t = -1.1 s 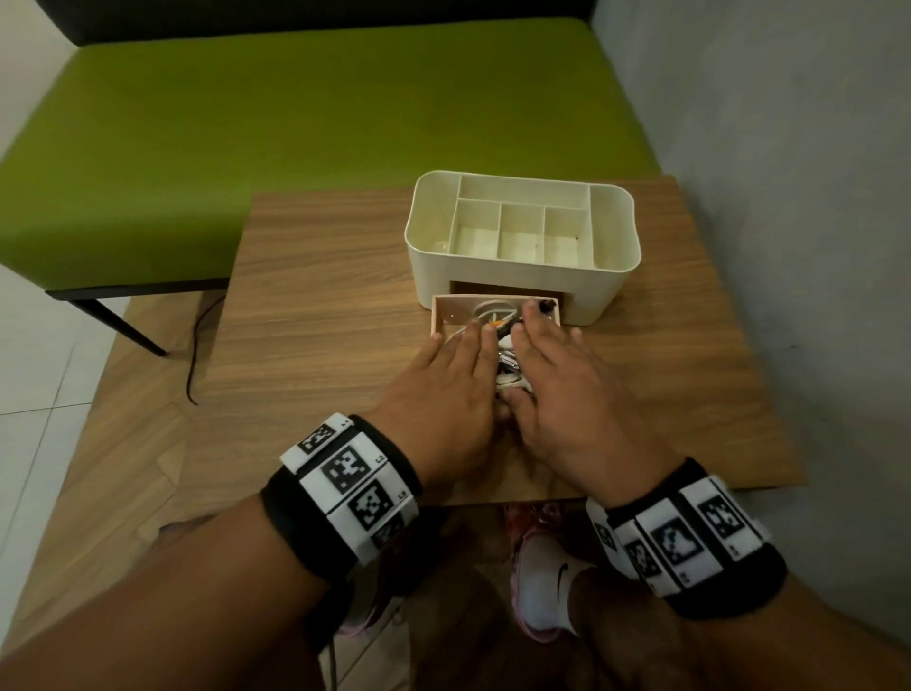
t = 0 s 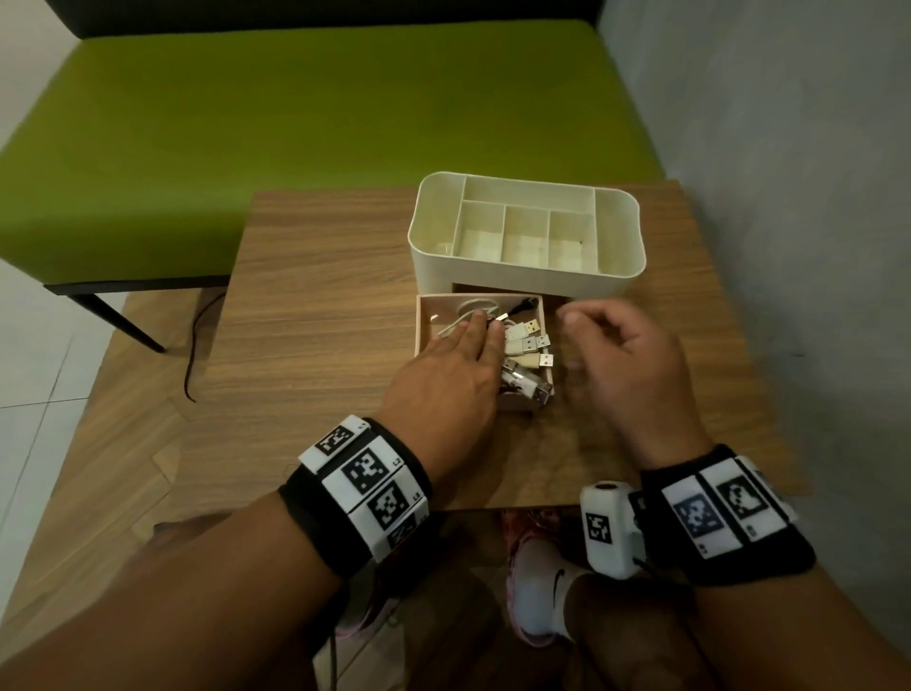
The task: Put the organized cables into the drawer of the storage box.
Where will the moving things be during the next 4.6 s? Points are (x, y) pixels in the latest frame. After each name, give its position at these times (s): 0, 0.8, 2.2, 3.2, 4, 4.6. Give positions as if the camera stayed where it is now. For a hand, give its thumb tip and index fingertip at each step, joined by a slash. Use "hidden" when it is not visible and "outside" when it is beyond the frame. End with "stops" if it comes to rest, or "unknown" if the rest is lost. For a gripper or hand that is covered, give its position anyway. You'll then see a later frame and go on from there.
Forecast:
bundle of coiled USB cables: (508, 350) (508, 349) (506, 336) (507, 328) (504, 339) (506, 340)
left hand: (496, 366)/(501, 308) (513, 369)/(496, 307) (488, 344)/(480, 288) (517, 363)/(500, 296) (501, 370)/(522, 299) (515, 384)/(522, 313)
right hand: (572, 312)/(563, 300) (556, 368)/(551, 381) (536, 362)/(545, 355) (516, 358)/(498, 301) (513, 351)/(510, 347) (590, 290)/(592, 244)

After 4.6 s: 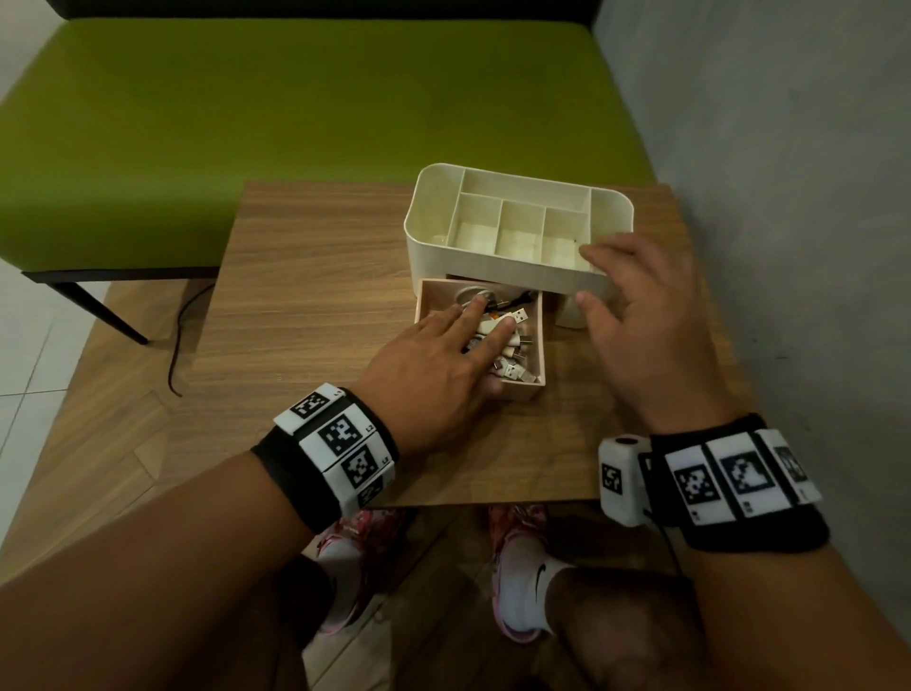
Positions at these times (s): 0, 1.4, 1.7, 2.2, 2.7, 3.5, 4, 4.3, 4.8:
cream plastic storage box: (520, 239) (517, 264) (517, 264) (517, 272) stops
small pink drawer: (481, 336) (506, 345) (506, 348) (505, 353) (503, 351) (502, 347) stops
bundle of coiled USB cables: (498, 336) (520, 330) (520, 335) (506, 348) (502, 341) (507, 338) stops
left hand: (507, 381)/(514, 310) (509, 377)/(510, 306) (510, 383)/(508, 332) (500, 350)/(498, 236) (493, 343)/(499, 240) (494, 343)/(500, 241) (498, 319)/(496, 250) (495, 320)/(496, 250) (510, 336)/(495, 247)
right hand: (583, 288)/(585, 244) (514, 402)/(517, 352) (519, 398)/(514, 355) (523, 387)/(508, 359) (513, 369)/(511, 341) (518, 356)/(527, 289) (519, 344)/(529, 284) (538, 377)/(538, 329) (539, 355)/(530, 332)

